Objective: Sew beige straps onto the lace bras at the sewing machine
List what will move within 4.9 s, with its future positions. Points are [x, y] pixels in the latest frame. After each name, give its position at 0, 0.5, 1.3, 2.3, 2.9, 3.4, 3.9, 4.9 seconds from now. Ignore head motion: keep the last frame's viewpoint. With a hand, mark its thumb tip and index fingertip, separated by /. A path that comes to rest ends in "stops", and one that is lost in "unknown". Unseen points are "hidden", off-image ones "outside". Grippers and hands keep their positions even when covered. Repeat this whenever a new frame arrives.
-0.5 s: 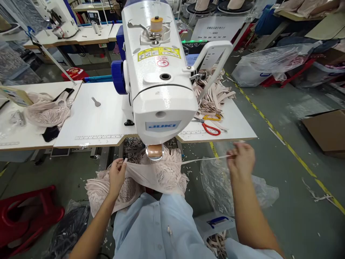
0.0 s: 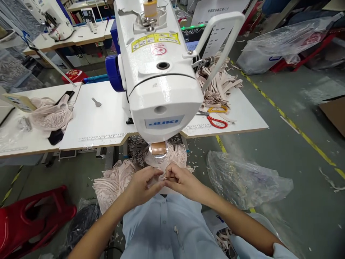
beige lace bra: [166, 178] [168, 185] [182, 174] [172, 178] [172, 181] [174, 183] [174, 183] [165, 172]
beige bra strap: [164, 175] [164, 169] [158, 181] [159, 178] [168, 164] [170, 167] [172, 168] [165, 154]
left hand: [161, 180]/[164, 175] [156, 177]/[160, 178] [153, 181]/[154, 184] [155, 170]/[157, 176] [160, 173]/[164, 172] [163, 171]/[165, 172] [163, 167]/[160, 173] [147, 157]/[155, 150]
right hand: [163, 182]/[168, 178] [166, 171]/[164, 172] [158, 189]/[158, 191] [160, 179]/[155, 179] [167, 163]/[167, 169] [169, 170]/[167, 175] [168, 166]/[166, 168] [164, 151]/[159, 146]

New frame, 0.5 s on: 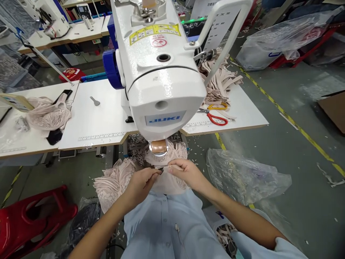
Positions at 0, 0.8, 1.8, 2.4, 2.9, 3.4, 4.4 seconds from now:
beige lace bra: [168, 183] [183, 172] [173, 176] [173, 180] [175, 181] [175, 181] [166, 170]
beige bra strap: [164, 168] [158, 180] [160, 176] [169, 162] [170, 166] [173, 167] [165, 152]
left hand: [157, 175]/[161, 177] [153, 179]/[155, 183] [156, 168]/[157, 174] [161, 172]/[165, 170] [163, 169]/[166, 171] [163, 166]/[161, 171] [147, 156]/[155, 148]
right hand: [166, 169]/[165, 170] [159, 188]/[159, 190] [160, 177]/[156, 178] [168, 162]/[168, 167] [170, 169]/[167, 173] [169, 164]/[166, 166] [164, 149]/[159, 144]

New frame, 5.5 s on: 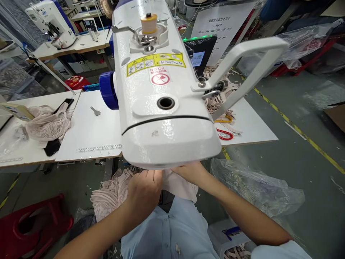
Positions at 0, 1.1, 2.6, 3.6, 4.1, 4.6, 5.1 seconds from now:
beige lace bra: [178, 186] [177, 183] [151, 212] [160, 217] [167, 212] [176, 212] [167, 215]
beige bra strap: hidden hidden [132, 184] [145, 180] [143, 186] [156, 186] [151, 193]
red and yellow scissors: [223, 129] [223, 129] [223, 129] [223, 129] [223, 129] [223, 131] [216, 194]
left hand: [151, 176]/[160, 170] [153, 175]/[159, 170] [127, 186]/[127, 184] [147, 188]/[151, 193] [148, 184]/[148, 193] [156, 187]/[157, 191] [151, 184]/[156, 187]
right hand: [170, 161]/[162, 159] [167, 158]/[159, 152] [141, 183]/[142, 183] [152, 187]/[150, 183] [215, 134]/[209, 127] [215, 134]/[214, 122] [219, 186]/[215, 172]

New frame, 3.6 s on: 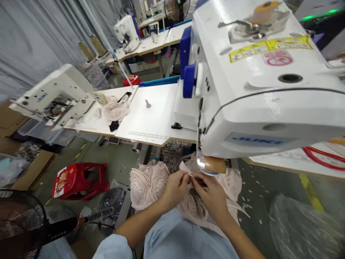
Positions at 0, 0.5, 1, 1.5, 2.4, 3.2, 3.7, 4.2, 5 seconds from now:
beige lace bra: [197, 207] [207, 205] [218, 210] [209, 206] [201, 202] [209, 204] [209, 205] [233, 206] [236, 181]
beige bra strap: [186, 169] [184, 173] [199, 178] [193, 181] [195, 182] [188, 167] [195, 173] [236, 168] hidden
red and yellow scissors: [323, 155] [323, 155] [327, 141] [297, 208] [222, 206] [253, 195] [309, 140] stops
left hand: [187, 176]/[191, 182] [190, 172]/[187, 181] [200, 178]/[197, 183] [196, 172]/[198, 178] [195, 174]/[194, 182] [189, 172]/[191, 173] [193, 174]/[191, 178] [214, 173]/[210, 189] [208, 164]/[207, 160]
right hand: [191, 177]/[189, 174] [305, 148]/[294, 136] [304, 148]/[306, 132] [294, 212]/[292, 194] [223, 218]/[219, 198] [251, 197]/[246, 184] [230, 185]/[224, 177] [231, 174]/[227, 174] [218, 144]/[220, 145]

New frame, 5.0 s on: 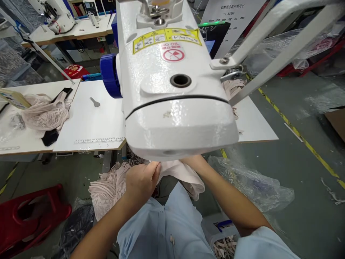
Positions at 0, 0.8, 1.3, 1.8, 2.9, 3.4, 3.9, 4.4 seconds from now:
beige lace bra: [181, 175] [181, 175] [180, 175] [183, 174] [163, 216] [165, 214] [173, 223] [156, 192]
beige bra strap: hidden hidden hidden hidden [168, 208] [164, 213] [151, 212] [121, 155]
left hand: [158, 165]/[159, 160] [153, 167]/[155, 163] [155, 167]/[157, 162] [159, 166]/[159, 162] [154, 203]/[156, 201] [152, 217]/[154, 218] [148, 258]/[147, 251] [105, 160]/[108, 162]
right hand: [165, 143]/[166, 143] [166, 141]/[165, 143] [167, 142]/[166, 144] [169, 142]/[169, 144] [164, 222]/[160, 226] [162, 230]/[158, 231] [178, 192]/[166, 184] [189, 203]/[195, 203]

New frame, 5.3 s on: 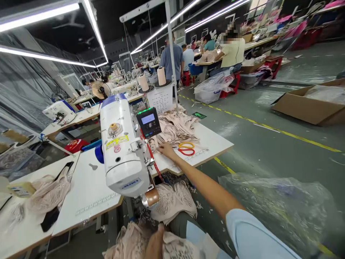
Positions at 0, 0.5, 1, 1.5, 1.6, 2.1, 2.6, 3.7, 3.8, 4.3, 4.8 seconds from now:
beige lace bra: [168, 252] [170, 257] [177, 258] [167, 237] [164, 235] [164, 238] [164, 242] [163, 251] [163, 251] outside outside
red and yellow scissors: [184, 149] [184, 149] [184, 149] [184, 149] [184, 149] [184, 149] [184, 149] [199, 166] [206, 178] [192, 246] [193, 245]
beige bra strap: hidden [176, 218] [169, 221] [163, 195] [161, 195] [160, 205] [168, 198] [158, 229] [157, 229] [162, 227] [167, 225]
right hand: [156, 149]/[158, 151] [180, 242]/[179, 241] [166, 230]/[165, 232] [163, 191]/[163, 195] [159, 187]/[161, 189] [152, 181]/[155, 182] [172, 199]/[169, 197] [198, 170]/[199, 165] [205, 183]/[203, 174] [192, 251]/[175, 239] [191, 248]/[176, 237]

